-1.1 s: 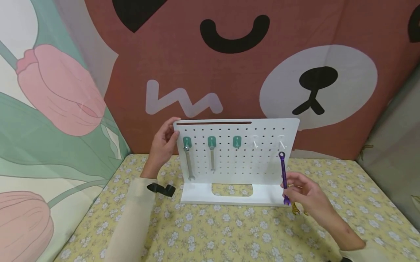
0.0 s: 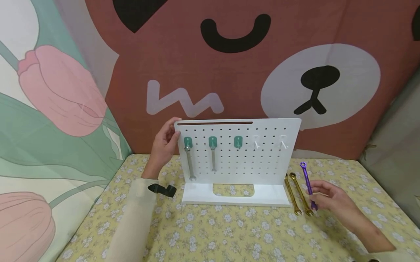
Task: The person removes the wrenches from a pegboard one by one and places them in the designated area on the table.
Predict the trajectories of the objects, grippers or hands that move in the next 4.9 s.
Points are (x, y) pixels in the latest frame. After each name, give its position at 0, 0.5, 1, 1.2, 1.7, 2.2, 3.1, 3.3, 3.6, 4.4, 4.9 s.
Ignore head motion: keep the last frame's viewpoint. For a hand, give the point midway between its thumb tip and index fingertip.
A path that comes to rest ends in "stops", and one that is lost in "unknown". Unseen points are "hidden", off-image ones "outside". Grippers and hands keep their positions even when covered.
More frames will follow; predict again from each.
right hand: (311, 189) (316, 193) (315, 195) (312, 195) (310, 193) (312, 195) (311, 193) (308, 190) (297, 184) (255, 179) (236, 176)

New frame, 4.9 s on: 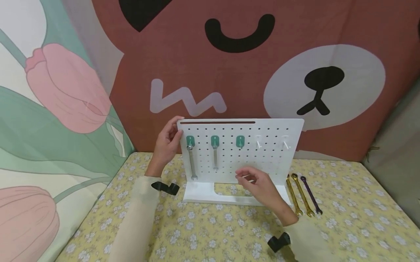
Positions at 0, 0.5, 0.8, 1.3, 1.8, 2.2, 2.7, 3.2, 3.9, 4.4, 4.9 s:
small silver wrench: (215, 159) (215, 159) (215, 159) (215, 159) (215, 160) (215, 163) (216, 168) (217, 167) (222, 168) (246, 181) (289, 195)
right hand: (238, 176) (228, 171) (224, 166) (219, 161) (216, 164) (216, 167) (217, 166) (217, 164) (223, 163) (247, 176) (290, 188)

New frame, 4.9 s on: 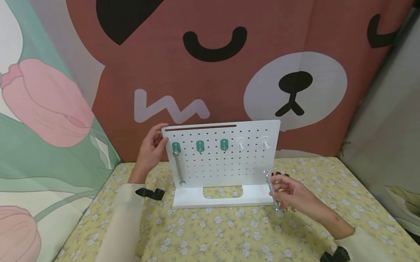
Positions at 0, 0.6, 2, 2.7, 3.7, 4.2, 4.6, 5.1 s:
small silver wrench: (272, 191) (297, 187) (304, 190) stops
right hand: (272, 185) (298, 181) (304, 185) (304, 184) (256, 176) (231, 175) (217, 170) (199, 170)

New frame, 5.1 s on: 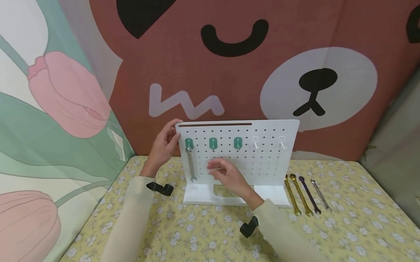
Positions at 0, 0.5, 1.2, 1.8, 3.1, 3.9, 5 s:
large silver wrench: (191, 165) (191, 165) (189, 169) (189, 176) (188, 175) (217, 187) (297, 193)
right hand: (211, 168) (197, 169) (191, 176) (190, 179) (189, 172) (217, 184) (299, 188)

